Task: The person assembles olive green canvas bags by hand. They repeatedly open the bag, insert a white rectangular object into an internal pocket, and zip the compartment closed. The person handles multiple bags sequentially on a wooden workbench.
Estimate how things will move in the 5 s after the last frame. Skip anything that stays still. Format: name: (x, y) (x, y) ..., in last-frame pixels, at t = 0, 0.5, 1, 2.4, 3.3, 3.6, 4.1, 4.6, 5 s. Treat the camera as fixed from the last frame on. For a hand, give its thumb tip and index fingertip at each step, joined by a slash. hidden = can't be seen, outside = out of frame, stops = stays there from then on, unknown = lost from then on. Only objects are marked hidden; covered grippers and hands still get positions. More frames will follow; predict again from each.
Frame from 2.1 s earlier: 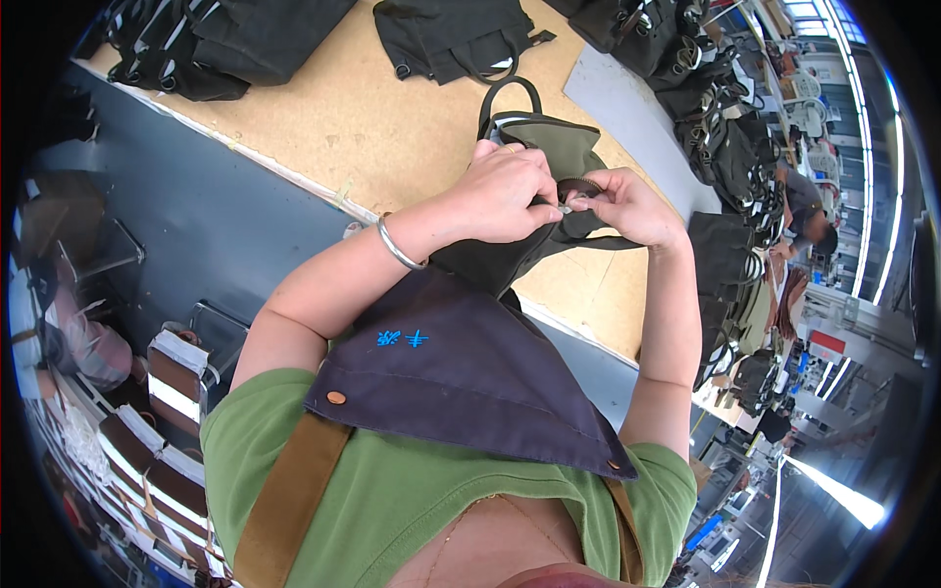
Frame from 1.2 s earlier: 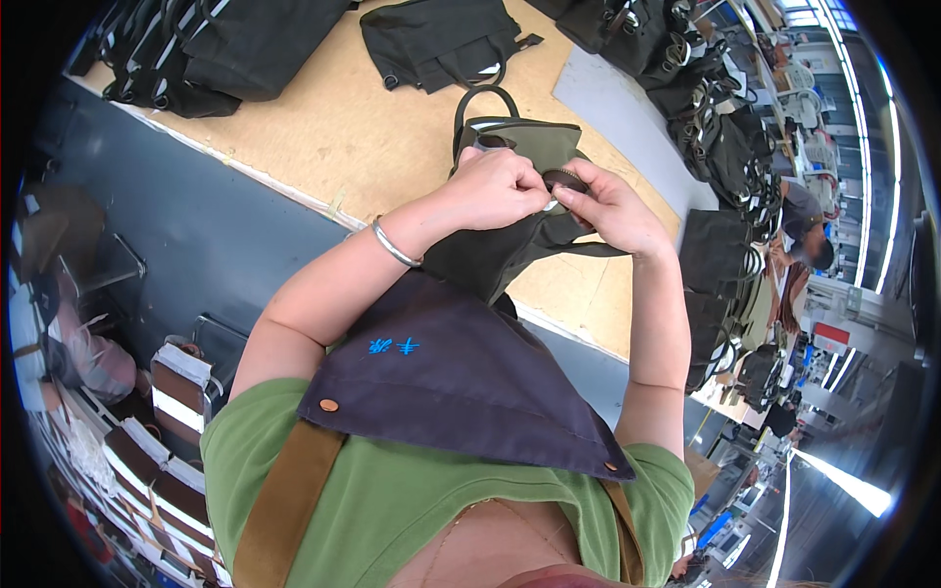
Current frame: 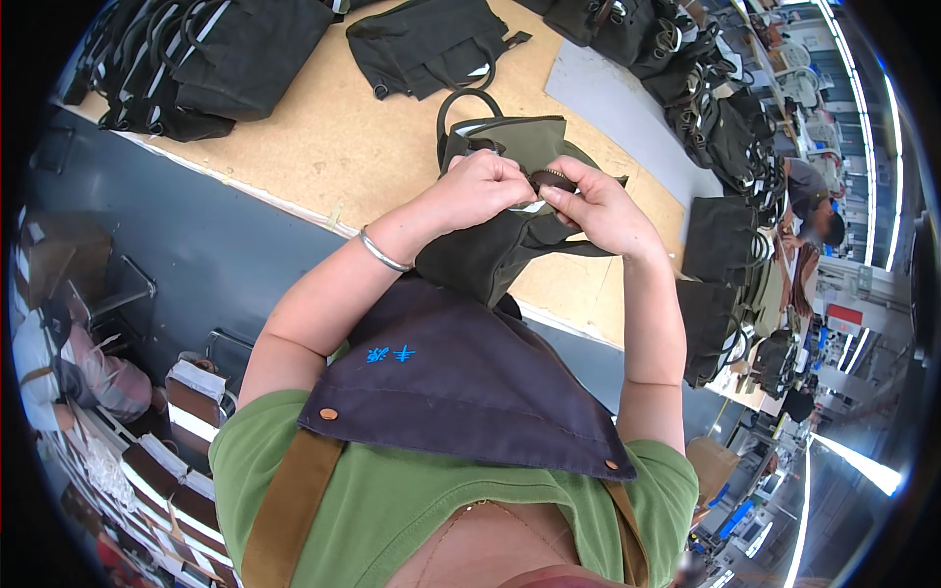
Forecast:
left hand: (526, 200)/(523, 207) (523, 208)/(529, 211) (511, 227)/(513, 204) (525, 226)/(519, 215) (525, 225)/(516, 217) (525, 225)/(514, 216) (525, 222)/(514, 215) (518, 227)/(509, 213) (514, 226)/(514, 200)
right hand: (541, 191)/(540, 195) (540, 191)/(540, 194) (546, 193)/(543, 200) (551, 206)/(535, 201) (553, 210)/(536, 206) (553, 212)/(536, 206) (550, 208)/(536, 209) (539, 221)/(533, 214) (538, 220)/(532, 210)

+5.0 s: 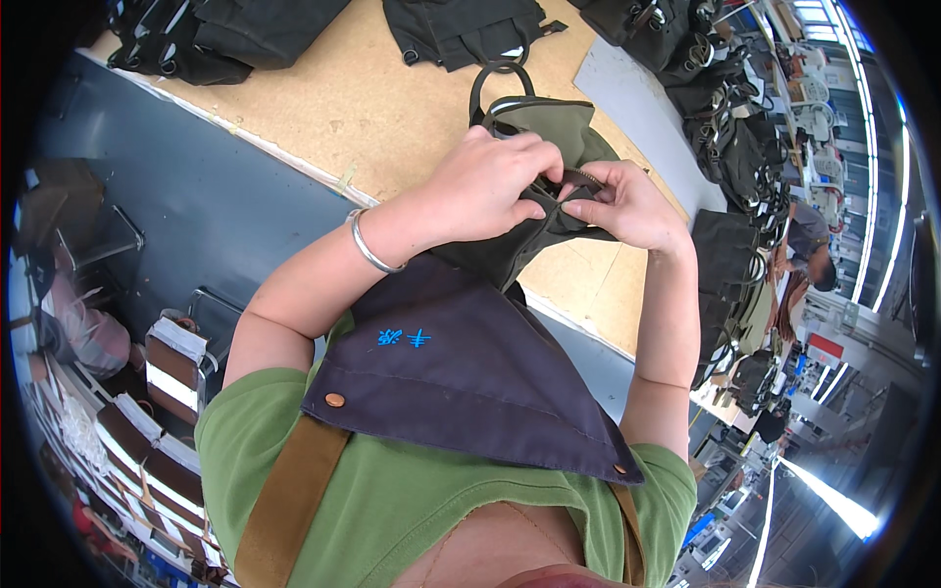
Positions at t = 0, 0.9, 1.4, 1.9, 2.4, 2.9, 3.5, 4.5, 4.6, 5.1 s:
olive green canvas bag: (523, 197) (518, 193) (528, 185) stops
left hand: (541, 210)/(545, 184) (560, 172)/(555, 167) (566, 176)/(563, 170) (563, 178)/(561, 173) (562, 175)/(560, 167) (567, 208)/(561, 194) (576, 186)/(566, 185) (574, 218)/(572, 205) (573, 219)/(571, 207) (575, 224)/(564, 213)
right hand: (565, 208)/(559, 197) (571, 203)/(588, 164) (583, 191)/(590, 189) (579, 192)/(589, 189) (580, 190)/(592, 183) (590, 200)/(607, 181) (586, 205)/(599, 181) (597, 199)/(624, 195) (598, 198)/(626, 198) (590, 202)/(612, 185)

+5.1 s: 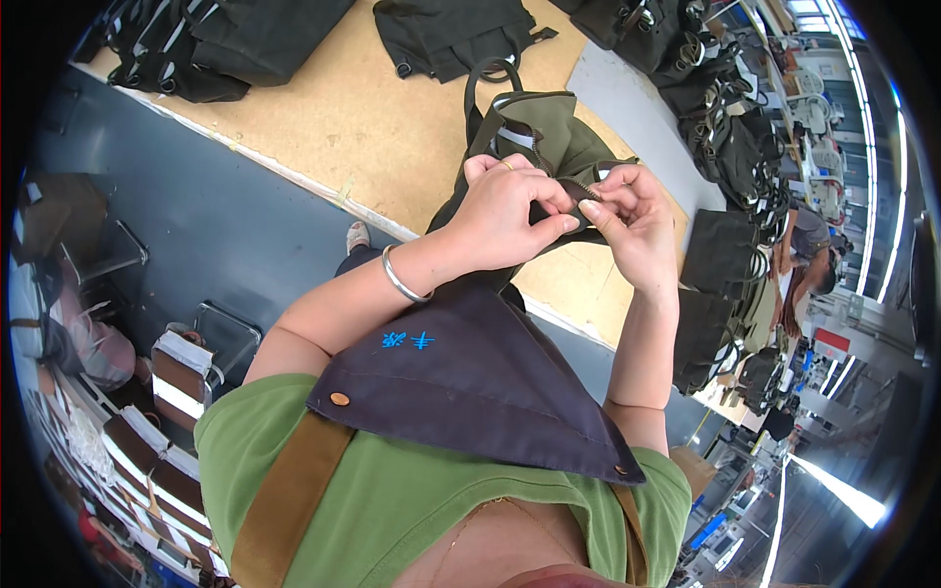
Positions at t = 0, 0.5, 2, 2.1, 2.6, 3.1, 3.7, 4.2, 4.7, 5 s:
olive green canvas bag: (523, 188) (523, 195) (553, 174) (551, 174) (547, 167) (548, 167) (546, 211) stops
left hand: (567, 228)/(556, 218) (547, 226)/(541, 214) (538, 184)/(545, 178) (527, 184)/(535, 184) (505, 227)/(509, 204) (501, 213)/(504, 201) (530, 207)/(540, 188) (524, 214)/(536, 199) (520, 208)/(523, 185) (524, 208)/(521, 188)
right hand: (581, 206)/(602, 188) (568, 207)/(580, 181) (596, 235)/(604, 222) (562, 238)/(575, 223) (537, 229)/(546, 217) (539, 218)/(532, 206) (562, 222)/(556, 207) (558, 216)/(552, 203) (550, 219)/(543, 207) (549, 223)/(542, 212)

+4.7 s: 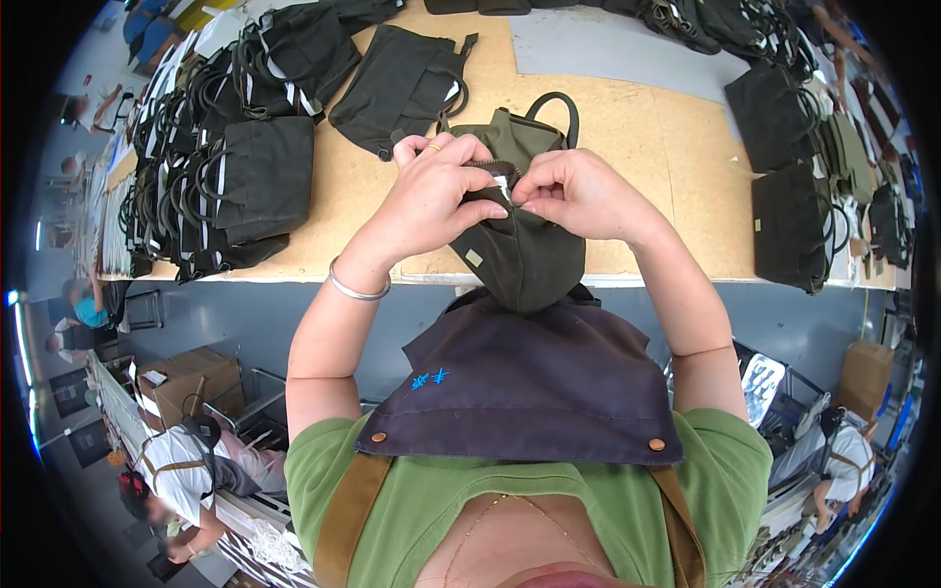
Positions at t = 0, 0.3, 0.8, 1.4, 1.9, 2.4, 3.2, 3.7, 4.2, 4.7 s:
left hand: (496, 216)/(487, 197) (498, 215)/(487, 200) (498, 218)/(492, 197) (496, 221)/(492, 198) (496, 218)/(484, 203) (490, 228)/(476, 217) (486, 214)/(481, 200) (491, 224)/(486, 205) (489, 208)/(480, 197) (492, 198)/(480, 194)
right hand: (532, 207)/(520, 201) (533, 211)/(520, 206) (537, 216)/(519, 211) (538, 223)/(519, 217) (522, 197)/(532, 187) (525, 188)/(524, 189) (510, 198)/(513, 199) (514, 213)/(526, 216) (513, 200)/(510, 198) (522, 189)/(514, 191)

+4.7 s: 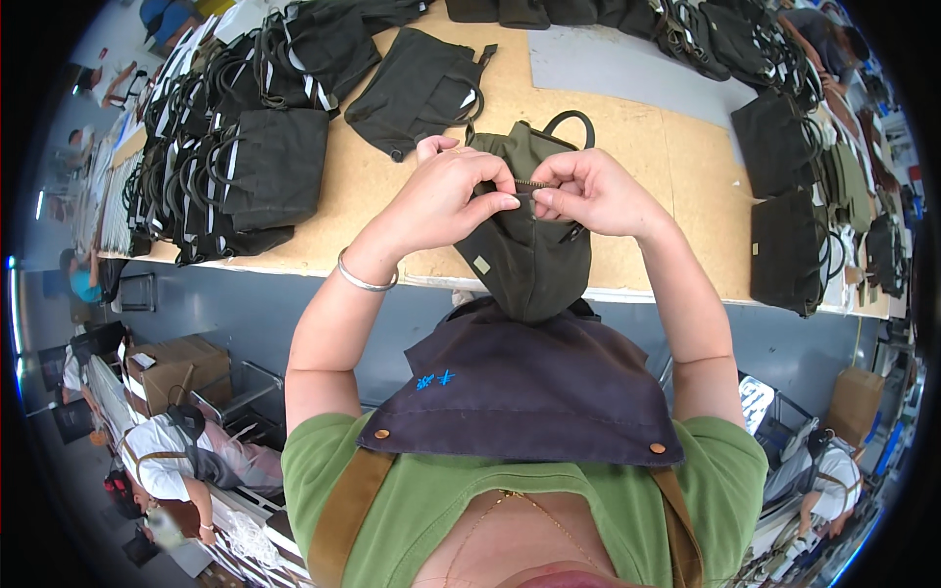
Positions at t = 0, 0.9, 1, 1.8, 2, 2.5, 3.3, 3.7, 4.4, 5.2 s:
left hand: (508, 205)/(497, 199) (510, 205)/(501, 203) (511, 205)/(501, 203) (515, 199)/(503, 195) (508, 204)/(512, 190) (506, 201)/(503, 197) (503, 204)/(503, 197) (506, 209)/(505, 204) (504, 218)/(506, 210) (501, 236)/(490, 218)
right hand: (537, 198)/(529, 200) (537, 201)/(533, 202) (537, 201)/(533, 202) (538, 199)/(536, 204) (543, 206)/(547, 194) (528, 233)/(536, 222) (527, 240)/(528, 226) (521, 252)/(528, 238) (514, 245)/(526, 239) (560, 241)/(562, 231)

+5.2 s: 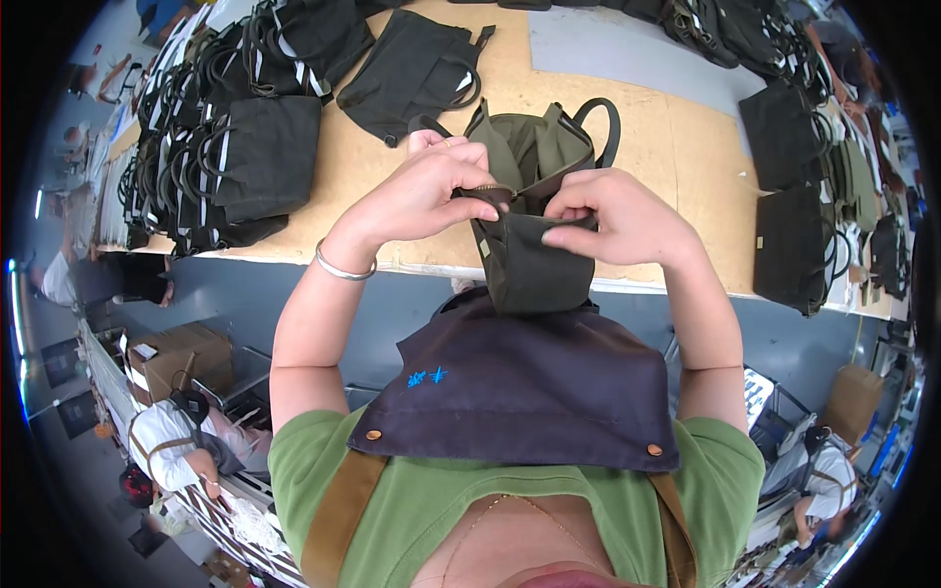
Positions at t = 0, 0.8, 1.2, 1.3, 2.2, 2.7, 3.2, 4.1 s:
left hand: (494, 228)/(483, 209) (513, 237)/(508, 215) (518, 230)/(508, 221) (520, 232)/(510, 223) (538, 232)/(537, 225) (529, 215)/(530, 208) (525, 217)/(530, 206) (530, 242)/(527, 238)
right hand: (556, 235)/(558, 224) (570, 234)/(565, 230) (569, 238)/(565, 234) (569, 237)/(566, 233) (572, 228)/(568, 223) (589, 223)/(573, 212) (572, 209)/(562, 207) (560, 241)/(556, 235)

